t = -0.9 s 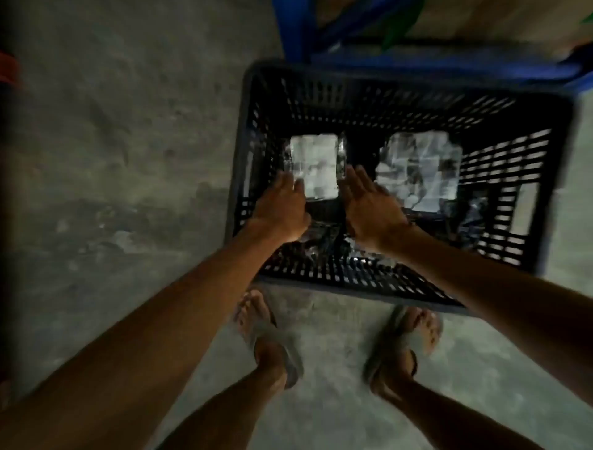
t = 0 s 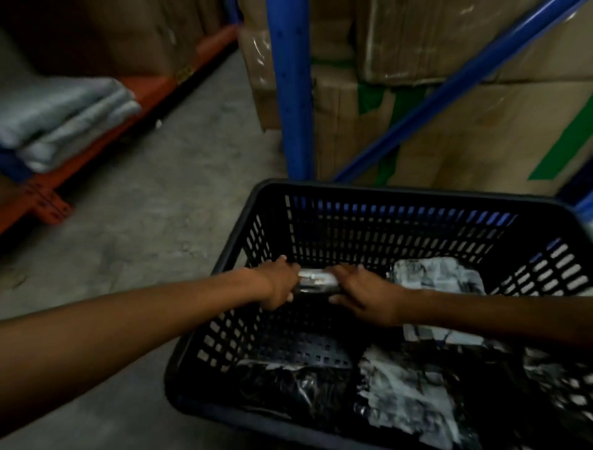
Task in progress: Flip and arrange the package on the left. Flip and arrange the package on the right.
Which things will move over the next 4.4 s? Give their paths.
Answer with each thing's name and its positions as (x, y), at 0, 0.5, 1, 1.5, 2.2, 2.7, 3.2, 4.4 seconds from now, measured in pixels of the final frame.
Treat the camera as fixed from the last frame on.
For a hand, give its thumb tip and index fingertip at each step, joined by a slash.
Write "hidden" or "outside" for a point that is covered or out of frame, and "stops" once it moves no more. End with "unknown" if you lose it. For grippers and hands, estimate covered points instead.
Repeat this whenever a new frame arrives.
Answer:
small black package with white label: (315, 281) (326, 268) (315, 294) (307, 309) (307, 309) (307, 309) hidden hidden
black package with barcode and QR label: (292, 390) (292, 390) (292, 390) (292, 390) (320, 310) (314, 280) (318, 276) hidden
large black package with white label: (437, 297) (437, 297) (437, 297) (437, 297) (437, 297) (437, 297) (437, 297) (330, 269)
left hand: (292, 296)/(295, 266) (307, 248)/(302, 257) (299, 270)/(292, 266) (252, 360)/(263, 345) (297, 252)/(293, 265) (307, 268)/(295, 263) (382, 317)/(378, 255) (302, 238)/(302, 248)
right hand: (330, 294)/(324, 269) (357, 221)/(350, 247) (325, 287)/(340, 275) (309, 366)/(307, 321) (371, 244)/(349, 268) (322, 270)/(324, 267) (415, 299)/(418, 251) (343, 243)/(347, 249)

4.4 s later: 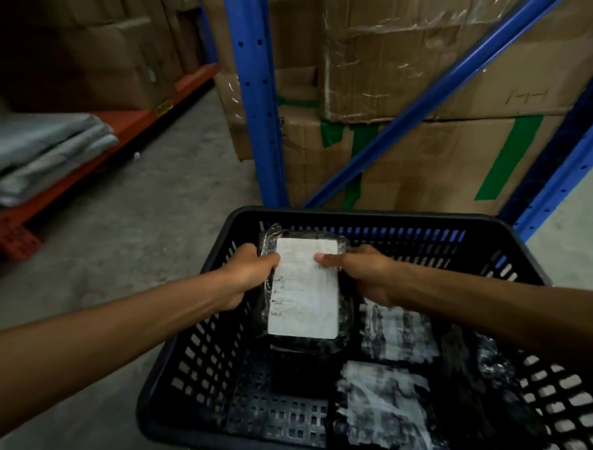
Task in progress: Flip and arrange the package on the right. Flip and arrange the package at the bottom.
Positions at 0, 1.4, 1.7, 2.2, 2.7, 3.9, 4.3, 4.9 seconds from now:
large black package with white label: (304, 289) (288, 289) stops
black package with loose white label: (398, 332) (398, 332) (397, 320) (430, 283) (407, 318) (419, 359) stops
black taped package with QR label: (385, 405) (385, 405) (385, 405) (385, 405) (385, 405) (386, 402) (393, 383) (397, 296)
left hand: (275, 261)/(276, 270) (355, 363)/(371, 313) (350, 358)/(370, 313) (399, 249)/(372, 238) (368, 280)/(351, 284) (358, 404)/(345, 414) (365, 339)/(347, 361) (378, 279)/(361, 280)
right hand: (313, 264)/(318, 269) (405, 345)/(409, 306) (415, 346)/(407, 311) (448, 216)/(440, 242) (396, 296)/(400, 298) (412, 434)/(415, 382) (445, 447)/(423, 388) (403, 278)/(417, 278)

